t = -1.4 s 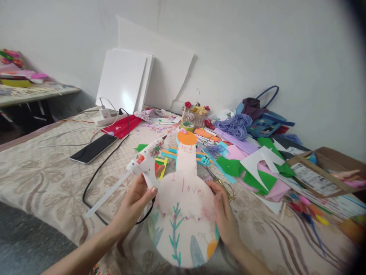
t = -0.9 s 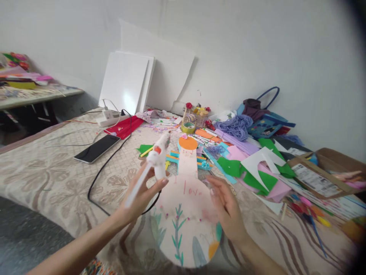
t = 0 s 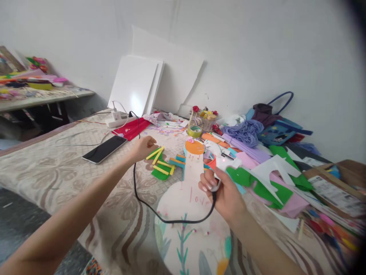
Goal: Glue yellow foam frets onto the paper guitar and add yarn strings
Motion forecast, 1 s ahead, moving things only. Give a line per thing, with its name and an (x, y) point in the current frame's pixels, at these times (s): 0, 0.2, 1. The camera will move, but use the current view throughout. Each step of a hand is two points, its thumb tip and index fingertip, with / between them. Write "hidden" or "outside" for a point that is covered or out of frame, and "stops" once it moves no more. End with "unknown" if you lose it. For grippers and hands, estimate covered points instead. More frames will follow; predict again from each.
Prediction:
white hot glue gun: (217, 163) (226, 156) (242, 151)
left hand: (160, 147)/(157, 146) (168, 155)/(167, 160) (155, 210)/(156, 213)
right hand: (213, 168)/(219, 183) (226, 155)/(232, 171) (242, 155)/(246, 159)

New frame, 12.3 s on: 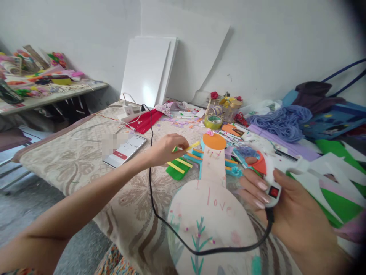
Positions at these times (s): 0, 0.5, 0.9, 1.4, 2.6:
white hot glue gun: (268, 167) (261, 163) (261, 163) (258, 164) (255, 160)
yellow foam strip: (192, 147) (177, 178) (174, 178) stops
left hand: (187, 152)/(187, 152) (172, 173)/(173, 170) (166, 153)/(167, 157) (162, 153)/(163, 150) (166, 163)/(172, 163)
right hand: (266, 169)/(266, 175) (261, 168)/(254, 169) (260, 170)/(253, 168) (257, 168)/(248, 164) (255, 165)/(244, 161)

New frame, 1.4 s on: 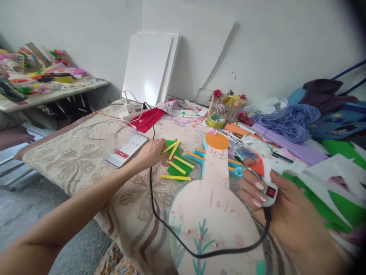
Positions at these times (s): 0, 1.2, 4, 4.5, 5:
left hand: (163, 152)/(164, 149) (168, 162)/(173, 162) (137, 152)/(128, 131) (134, 146)/(126, 128) (134, 146)/(127, 128)

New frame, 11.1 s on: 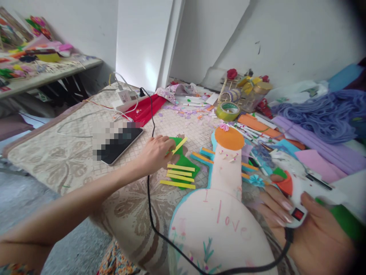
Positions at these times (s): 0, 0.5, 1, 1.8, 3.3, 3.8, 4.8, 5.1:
white hot glue gun: (297, 186) (296, 186) (296, 186) (298, 186) (318, 180) (325, 183) (306, 192) (288, 196)
yellow foam strip: (181, 167) (181, 167) (181, 167) (185, 168) (204, 153) (217, 145) (243, 137) (249, 142)
left hand: (172, 152)/(173, 153) (170, 169)/(168, 173) (175, 171)/(172, 174) (175, 171)/(173, 174) (197, 165)/(192, 164) (209, 152)/(208, 150) (236, 144)/(230, 143) (240, 148)/(234, 148)
right hand: (294, 195)/(285, 187) (292, 194)/(283, 188) (291, 195)/(286, 193) (292, 194)/(288, 194) (317, 187)/(290, 179) (317, 190)/(286, 180) (283, 195)/(266, 185) (262, 206)/(260, 209)

